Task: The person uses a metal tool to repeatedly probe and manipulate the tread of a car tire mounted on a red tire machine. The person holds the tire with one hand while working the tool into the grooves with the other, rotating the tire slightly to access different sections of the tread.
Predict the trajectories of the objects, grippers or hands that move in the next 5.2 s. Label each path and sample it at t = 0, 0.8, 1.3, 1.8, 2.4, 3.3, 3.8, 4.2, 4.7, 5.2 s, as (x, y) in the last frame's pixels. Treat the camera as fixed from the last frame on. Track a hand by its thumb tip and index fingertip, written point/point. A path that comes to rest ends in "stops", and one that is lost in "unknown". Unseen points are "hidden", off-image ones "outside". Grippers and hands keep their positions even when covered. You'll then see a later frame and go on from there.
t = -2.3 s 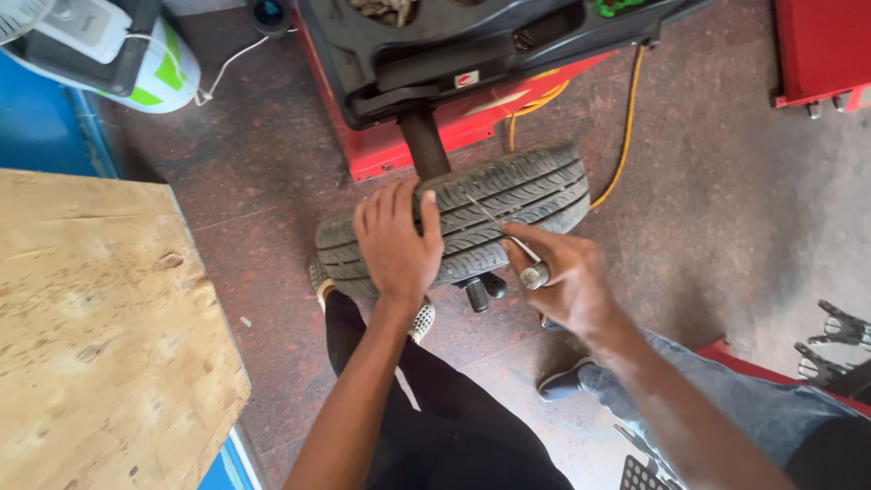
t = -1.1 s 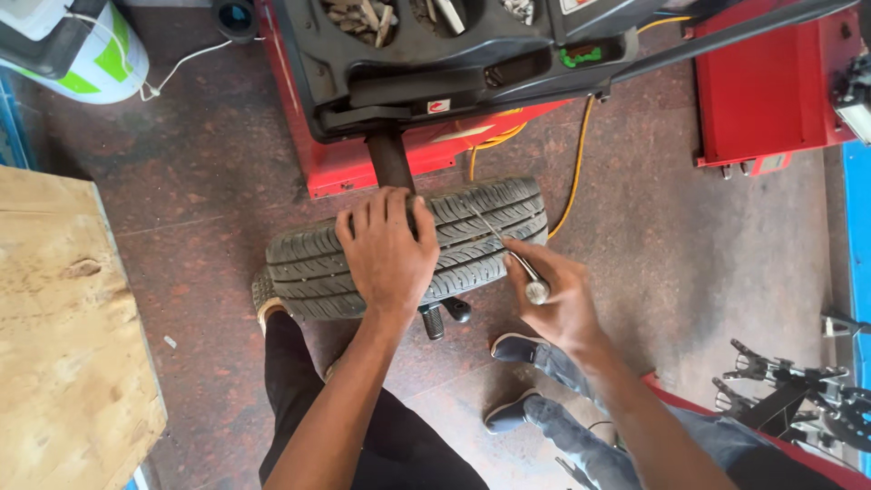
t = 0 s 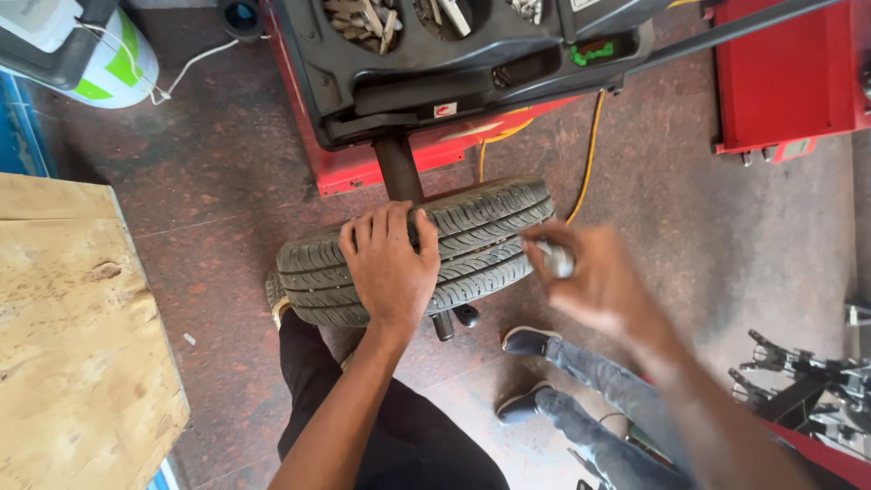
black car tire: (418, 252) (434, 245) (423, 244) (427, 238) (443, 236) (430, 238) (427, 249) (422, 266) (409, 248) (416, 242)
metal T-handle pick tool: (542, 249) (507, 258) (510, 214) (523, 236) (499, 251) (494, 272) (493, 260) (509, 248) (484, 259) (513, 226)
left hand: (421, 214)/(407, 205) (427, 214)/(412, 200) (436, 214)/(420, 202) (437, 217)/(423, 203) (417, 211)/(407, 201) (425, 207)/(414, 197) (407, 219)/(402, 209) (407, 226)/(401, 221) (387, 206)/(382, 200) (422, 200)/(416, 193)
right hand: (534, 260)/(527, 243) (503, 265)/(504, 242) (539, 233)/(521, 234) (533, 241)/(521, 239) (498, 264)/(502, 244) (483, 262)/(482, 237) (488, 273)/(493, 251) (525, 263)/(506, 246) (477, 268)/(477, 244) (513, 240)/(504, 229)

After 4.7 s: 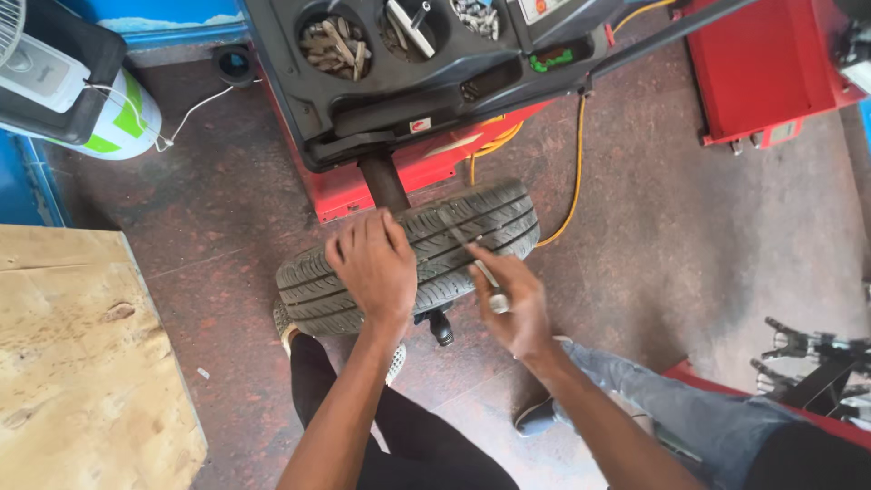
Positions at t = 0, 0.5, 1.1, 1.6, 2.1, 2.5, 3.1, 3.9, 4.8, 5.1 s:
black car tire: (410, 256) (416, 250) (425, 238) (418, 245) (420, 238) (413, 232) (418, 230) (433, 232) (422, 238) (426, 230)
metal T-handle pick tool: (478, 263) (503, 233) (468, 245) (499, 246) (506, 255) (470, 234) (482, 234) (521, 222) (469, 249) (509, 262)
left hand: (388, 218)/(385, 213) (420, 212)/(415, 206) (414, 213)/(408, 203) (414, 197)/(409, 198) (416, 202)/(410, 199) (403, 195)/(399, 194) (407, 197)/(403, 194) (425, 182)/(408, 192) (386, 196)/(379, 203) (434, 198)/(412, 183)
right hand: (471, 271)/(470, 250) (503, 245)/(496, 235) (472, 257)/(470, 238) (495, 256)/(493, 235) (506, 273)/(493, 228) (469, 243)/(468, 221) (473, 229)/(471, 209) (526, 233)/(513, 219) (471, 264)/(471, 244) (506, 273)/(500, 252)

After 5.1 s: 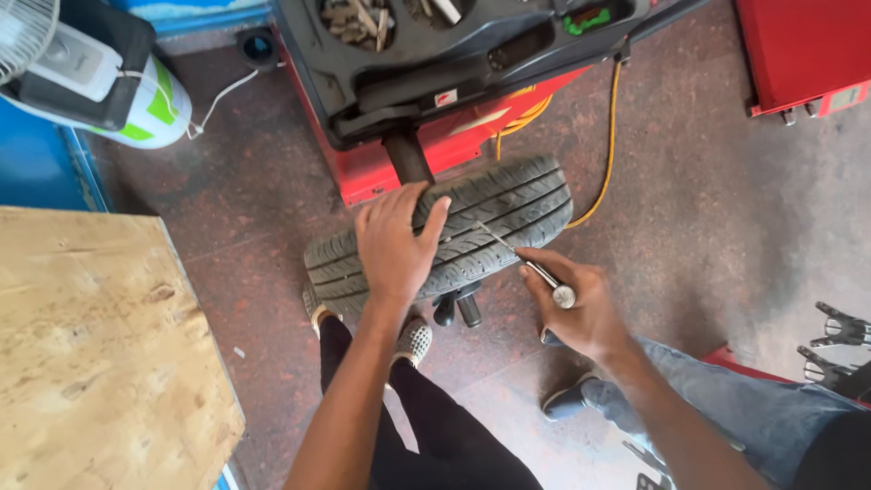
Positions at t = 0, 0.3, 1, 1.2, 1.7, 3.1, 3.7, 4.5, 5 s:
black car tire: (440, 233) (434, 255) (431, 270) (440, 269) (461, 227) (460, 175) (454, 180) (474, 182) (459, 184)
metal T-handle pick tool: (527, 263) (524, 278) (531, 252) (527, 262) (514, 262) (468, 190) (431, 193) (430, 225) (444, 204)
left hand: (447, 200)/(423, 185) (419, 210)/(402, 220) (409, 236)/(397, 242) (425, 230)/(410, 236) (452, 165)/(437, 188) (521, 133)/(485, 143) (522, 129)/(488, 132) (522, 145)/(491, 150) (523, 136)/(491, 149)
right hand: (525, 275)/(518, 252) (518, 284)/(513, 261) (528, 263)/(520, 248) (528, 266)/(522, 250) (510, 271)/(516, 249) (471, 185)/(494, 184) (442, 193)/(459, 190) (423, 225)/(441, 222) (448, 199)/(464, 198)

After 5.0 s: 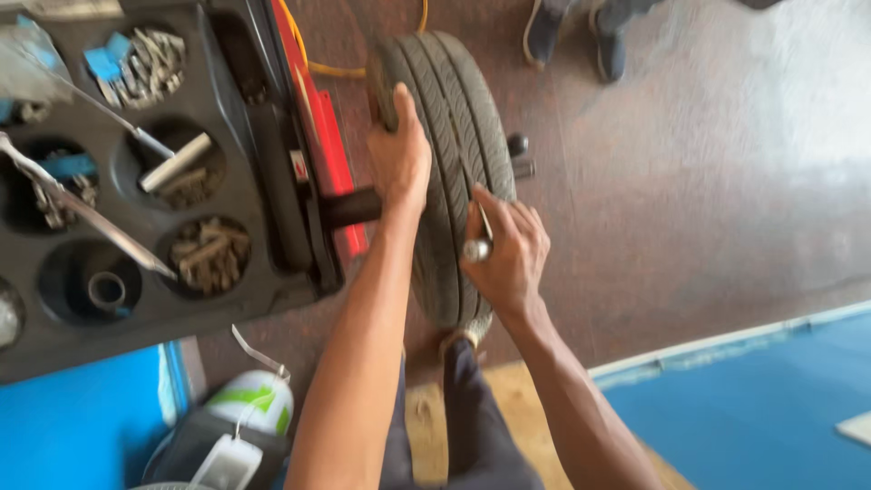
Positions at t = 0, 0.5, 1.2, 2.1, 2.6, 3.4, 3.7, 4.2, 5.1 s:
black car tire: (444, 177) (441, 176) (434, 182) (435, 185) (440, 182) (438, 176) (437, 182) (435, 193) (429, 184)
metal T-handle pick tool: (482, 218) (488, 205) (477, 176) (485, 129) (471, 217) (511, 253) (500, 249) (469, 214) (499, 212)
left hand: (403, 88)/(402, 124) (400, 86)/(392, 114) (407, 94)/(381, 135) (413, 120)/(405, 168) (406, 99)/(411, 149) (427, 134)/(385, 138) (427, 162)/(394, 175) (406, 126)/(406, 178) (406, 157)/(403, 185)
right hand: (475, 209)/(479, 191) (482, 199)/(482, 181) (493, 199)/(476, 165) (478, 137)/(478, 119) (473, 217)/(476, 194) (505, 264)/(507, 239) (496, 259)/(497, 234) (465, 224)/(465, 201) (485, 207)/(480, 187)

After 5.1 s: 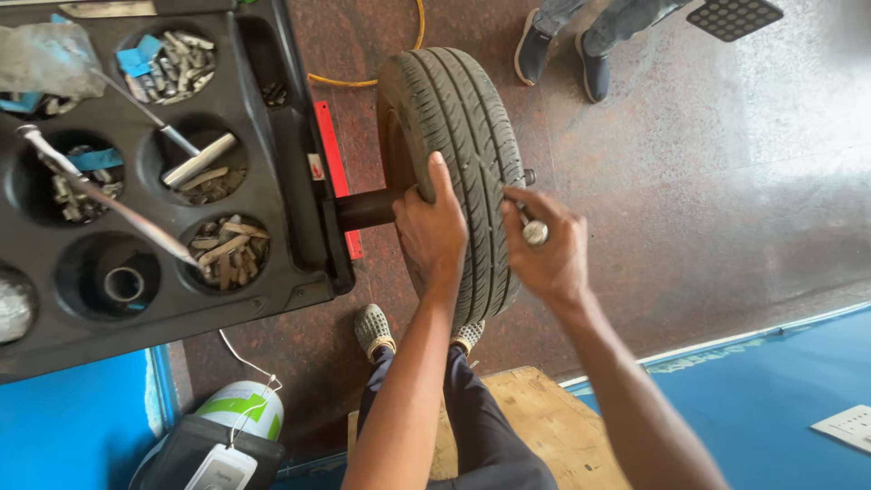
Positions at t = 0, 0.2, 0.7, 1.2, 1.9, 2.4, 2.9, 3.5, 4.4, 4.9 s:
black car tire: (452, 186) (451, 188) (455, 191) (485, 224) (466, 250) (462, 246) (468, 254) (466, 264) (464, 226) (467, 231)
metal T-handle pick tool: (520, 211) (517, 189) (511, 162) (528, 147) (536, 128) (500, 170) (500, 143) (450, 145) (495, 192) (504, 137)
left hand: (436, 158)/(425, 188) (439, 164)/(427, 189) (429, 170)/(410, 192) (470, 226)/(439, 245) (455, 243)/(436, 277) (423, 301)/(415, 304) (446, 281)/(421, 318) (439, 273)/(416, 296) (450, 301)/(424, 315) (439, 270)/(413, 281)
right hand: (507, 206)/(503, 188) (513, 197)/(508, 183) (517, 171)/(510, 163) (535, 158)/(518, 160) (526, 143)/(505, 163) (508, 174)/(487, 180) (513, 142)/(488, 148) (468, 102)/(464, 126) (513, 182)/(487, 195) (518, 137)/(490, 152)

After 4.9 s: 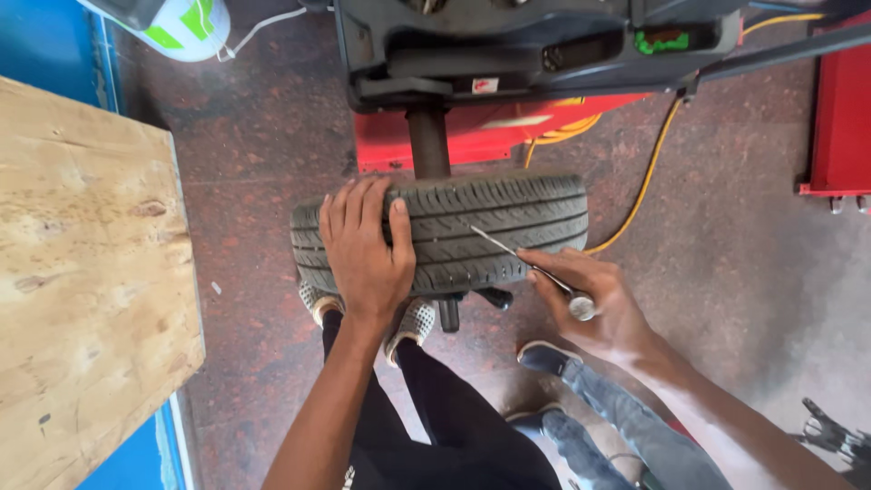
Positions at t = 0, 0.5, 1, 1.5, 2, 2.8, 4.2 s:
black car tire: (440, 234) (430, 222) (451, 223) (430, 219) (447, 227) (429, 240) (440, 242)
metal T-handle pick tool: (535, 267) (516, 249) (506, 257) (524, 246) (482, 256) (551, 270) (541, 270)
left hand: (400, 205)/(386, 178) (397, 195)/(376, 175) (398, 197)/(380, 172) (407, 190)/(385, 162) (386, 193)/(379, 174) (410, 212)/(390, 185) (427, 223)/(409, 186)
right hand: (535, 281)/(521, 254) (528, 259)/(508, 238) (506, 270)/(497, 247) (521, 272)/(507, 241) (489, 266)/(477, 240) (555, 285)/(524, 255) (538, 292)/(519, 259)

